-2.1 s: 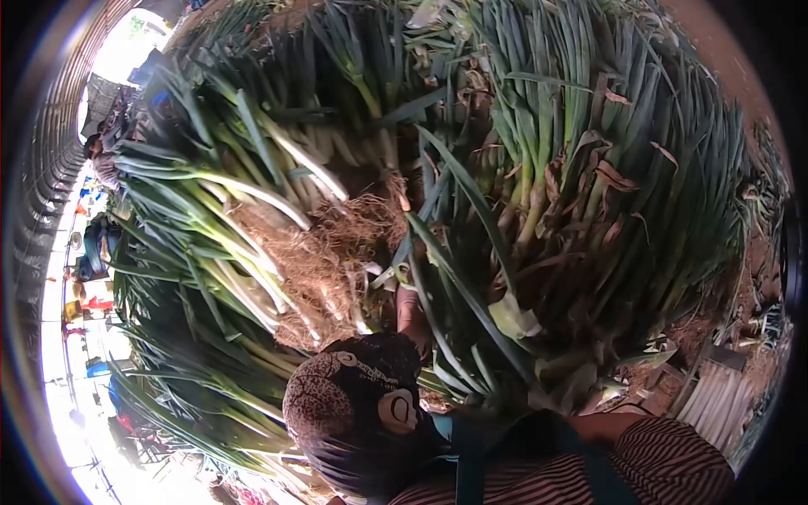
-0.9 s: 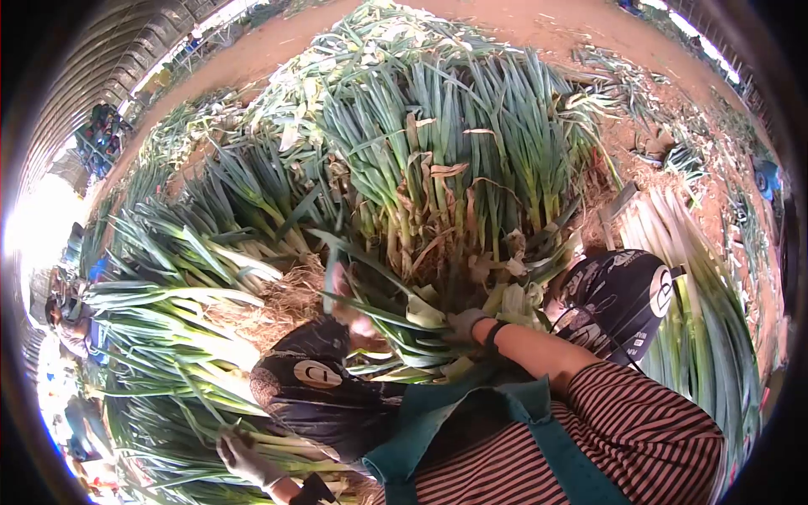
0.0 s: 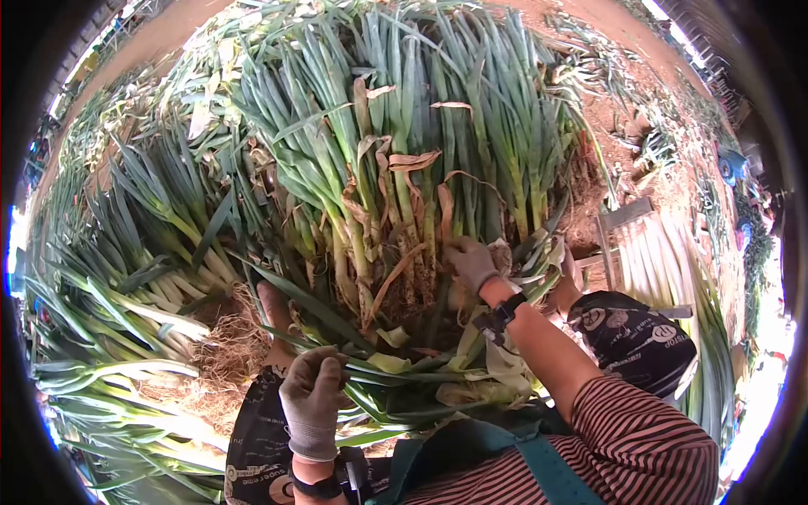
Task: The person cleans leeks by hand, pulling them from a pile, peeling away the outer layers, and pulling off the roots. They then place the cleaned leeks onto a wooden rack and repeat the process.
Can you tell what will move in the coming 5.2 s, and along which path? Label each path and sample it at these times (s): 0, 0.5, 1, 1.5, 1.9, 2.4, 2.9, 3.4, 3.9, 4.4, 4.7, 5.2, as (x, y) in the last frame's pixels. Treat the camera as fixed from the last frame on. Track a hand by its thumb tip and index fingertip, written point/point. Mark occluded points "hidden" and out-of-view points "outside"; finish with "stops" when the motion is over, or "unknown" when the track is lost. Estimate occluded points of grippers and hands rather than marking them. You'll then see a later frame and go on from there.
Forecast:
leek with green leaves: (338, 189) (330, 194) (335, 250) outside (257, 472) (241, 441) (253, 476) outside (279, 475) outside outside (284, 499)
left hand: (327, 359)/(332, 352) (333, 362)/(336, 353) (333, 371)/(338, 357) (296, 486)/(291, 414) (335, 404)/(319, 389) (265, 413)/(267, 384) (281, 435)/(287, 411) (298, 480)/(304, 464) (460, 479)/(450, 475) outside/(269, 464) outside/(309, 476) (348, 427)/(350, 422)
right hand: (446, 250)/(448, 246) (349, 275)/(368, 272) (425, 351)/(431, 330) (511, 467)/(519, 447) (412, 435)/(416, 397) (494, 358)/(486, 385) (541, 358)/(561, 321) (479, 474)/(487, 446) (471, 428)/(486, 402) (511, 487)/(489, 471) (477, 475)/(469, 444) (382, 457)/(391, 435)

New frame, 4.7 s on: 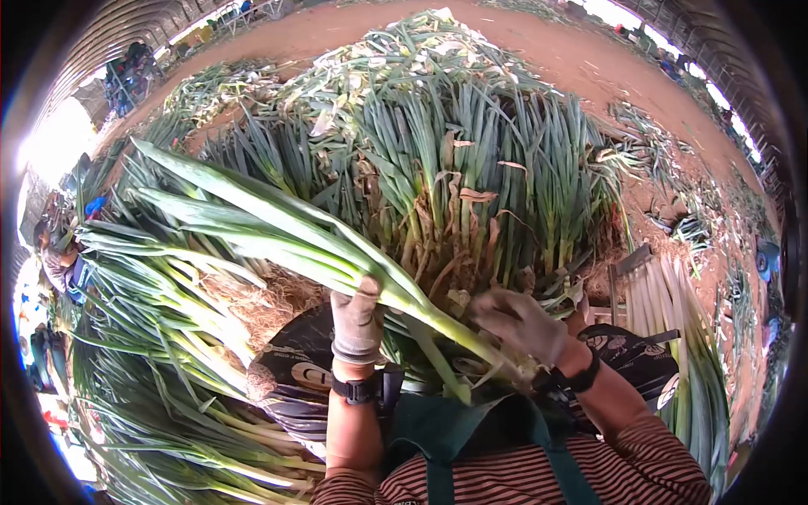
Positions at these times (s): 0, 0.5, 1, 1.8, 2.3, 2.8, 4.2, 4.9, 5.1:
leek with green leaves: (343, 268) (365, 278) (363, 286) (367, 283) (368, 288) (369, 288) (395, 288) (381, 281) (295, 269)
left hand: (373, 281)/(380, 272) (399, 293)/(401, 292) (386, 290)/(394, 293) (388, 301)/(409, 294) (393, 311)/(412, 295) (394, 320)/(411, 293) (418, 294)/(419, 292) (407, 283)/(422, 287) (312, 260)/(331, 256)
right hand: (476, 326)/(474, 316) (416, 310)/(425, 303) (528, 324)/(540, 311) (512, 343)/(512, 329) (450, 343)/(454, 334) (442, 332)/(443, 336) (549, 336)/(556, 326) (536, 378)/(534, 367) (547, 379)/(547, 365)

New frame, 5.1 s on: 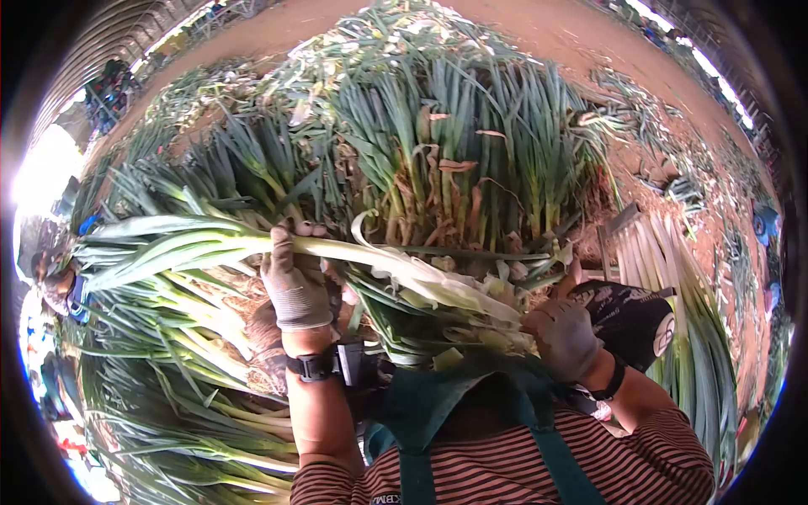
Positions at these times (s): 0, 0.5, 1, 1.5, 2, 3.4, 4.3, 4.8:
leek with green leaves: (265, 242) (267, 254) (275, 266) (273, 263) (286, 267) (266, 252) (176, 248) (181, 250)
left hand: (281, 232)/(299, 227) (296, 251)/(300, 240) (289, 259)/(303, 250) (271, 252)/(274, 247) (278, 248)/(281, 253) (238, 224)/(243, 235) (157, 211)/(157, 223) (136, 216)/(141, 223)
right hand: (532, 339)/(530, 324) (409, 309)/(414, 257) (454, 255)/(456, 221) (438, 374)/(450, 354) (539, 374)/(552, 346) (474, 372)/(459, 354) (535, 320)/(546, 317) (436, 257)/(439, 237)

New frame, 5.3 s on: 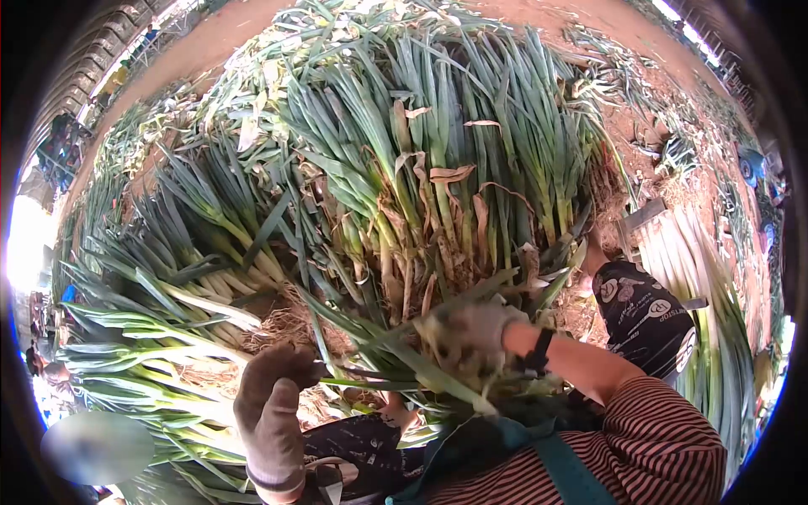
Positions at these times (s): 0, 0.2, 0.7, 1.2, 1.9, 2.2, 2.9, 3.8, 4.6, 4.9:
long leek with green leaves: (443, 196) (443, 196) (462, 178) (388, 198) outside outside hidden (417, 432) (586, 106) outside
left hand: (285, 385)/(288, 350) (301, 355)/(306, 338) (327, 325)/(331, 317) (444, 347)/(443, 340) (461, 388)/(439, 370) (494, 435)/(498, 392) (525, 380)/(524, 369) (480, 448)/(457, 407) (511, 443)/(505, 429) outside/(472, 445)
right hand: (458, 341)/(464, 331) (459, 239)/(466, 236) (458, 229)/(460, 232) (481, 398)/(479, 368) (572, 435)/(571, 399) (541, 418)/(520, 396) (619, 441)/(565, 456) (553, 426)/(561, 404) (586, 399)/(599, 379) (562, 431)/(572, 404)

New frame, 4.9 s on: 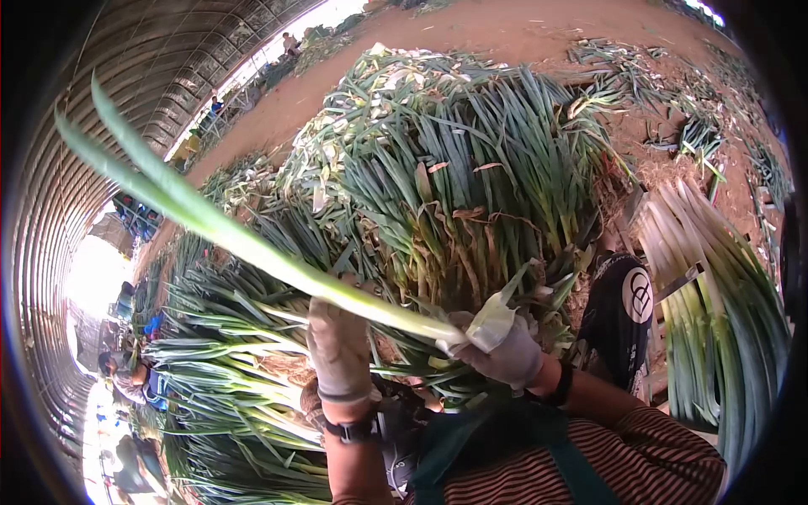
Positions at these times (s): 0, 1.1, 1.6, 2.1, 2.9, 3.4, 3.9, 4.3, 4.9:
long leek with green leaves: (284, 268) (307, 379) (319, 404) (295, 446) (306, 409) (284, 413) (296, 430) (306, 434) (312, 440)
left hand: (310, 315)/(336, 277) (260, 370)/(282, 374) (261, 404)/(284, 409) (223, 462)/(242, 464) (248, 400)/(262, 403) (265, 421)/(267, 412) (300, 420)/(303, 413) (322, 423)/(315, 420) (333, 444)/(325, 443)
right hand: (456, 349)/(457, 325) (545, 263)/(555, 258) (546, 242)/(556, 236) (599, 266)/(600, 257) (386, 399)/(401, 423) (489, 316)/(493, 295) (331, 384)/(307, 364) (313, 329)/(314, 314) (361, 365)/(357, 362)

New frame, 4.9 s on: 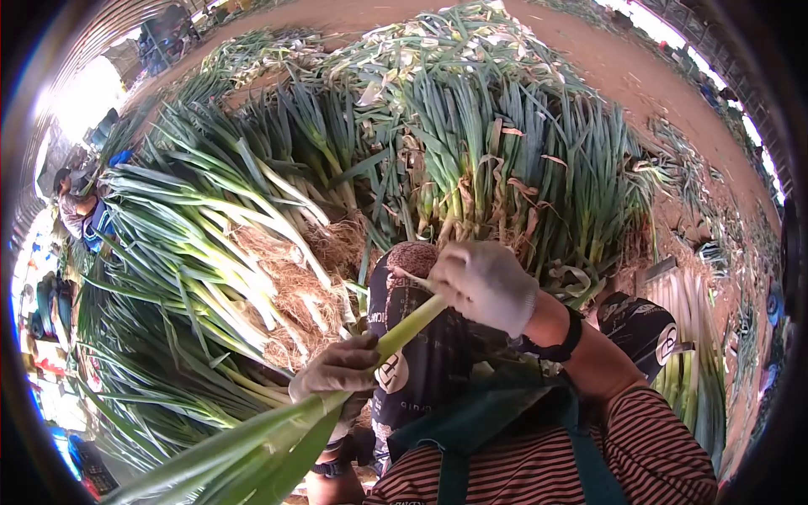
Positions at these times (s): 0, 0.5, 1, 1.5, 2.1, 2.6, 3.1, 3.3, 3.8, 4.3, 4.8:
long leek with green leaves: (353, 372) (349, 386) (202, 303) (292, 153) hidden hidden hidden hidden hidden hidden hidden
thick leek with bent leaves: hidden hidden hidden (512, 164) (512, 164) (505, 172) (500, 120) (452, 113) (410, 143) (418, 131) (429, 129)
left hand: (383, 385)/(368, 380) (354, 411)/(340, 406) (140, 273)/(156, 253) (314, 175)/(324, 169) (440, 198)/(438, 199) (431, 192)/(431, 196) (432, 184)/(430, 188) (439, 194)/(437, 186) (413, 201)/(416, 186) (421, 196)/(419, 190) (430, 191)/(433, 184)
right hand: (444, 284)/(443, 277) (587, 217)/(581, 217) (562, 274)/(562, 269) (532, 274)/(539, 266) (491, 229)/(500, 238) (497, 244)/(501, 241) (505, 279)/(516, 269) (499, 305)/(508, 296) (510, 230)/(501, 232) (457, 238)/(464, 219) (453, 225)/(457, 216)

